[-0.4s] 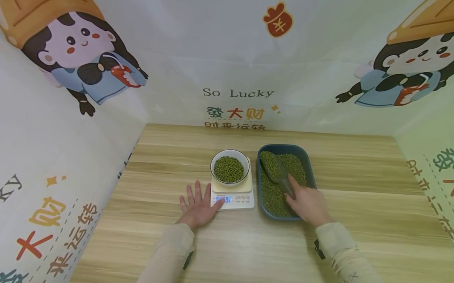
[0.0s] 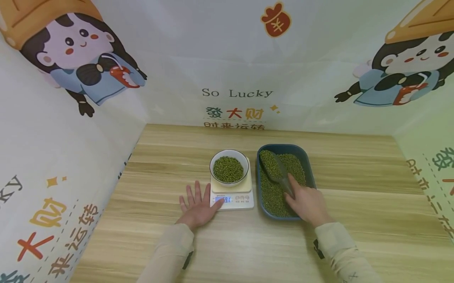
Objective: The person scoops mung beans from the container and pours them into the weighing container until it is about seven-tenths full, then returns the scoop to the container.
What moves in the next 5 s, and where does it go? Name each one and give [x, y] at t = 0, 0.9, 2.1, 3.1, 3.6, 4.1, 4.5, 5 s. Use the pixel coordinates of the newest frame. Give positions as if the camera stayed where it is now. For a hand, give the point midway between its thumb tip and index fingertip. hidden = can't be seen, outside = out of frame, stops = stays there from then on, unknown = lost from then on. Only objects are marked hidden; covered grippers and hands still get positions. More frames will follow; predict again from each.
translucent plastic scoop: [277, 171] [276, 172] hidden [276, 171] [277, 168] stops

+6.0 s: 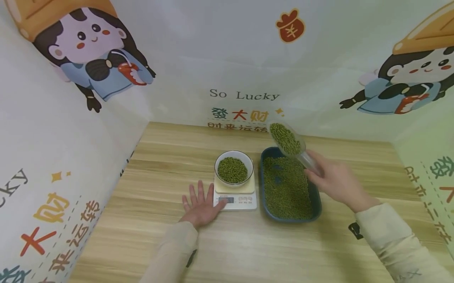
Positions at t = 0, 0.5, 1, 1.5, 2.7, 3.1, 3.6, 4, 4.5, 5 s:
translucent plastic scoop: [292, 145] [272, 158] [265, 171] [264, 169] [259, 162] [260, 160] [259, 161] [258, 161] [260, 161] [262, 161]
right hand: [294, 159] [280, 166] [274, 175] [273, 172] [270, 166] [269, 164] [272, 167] stops

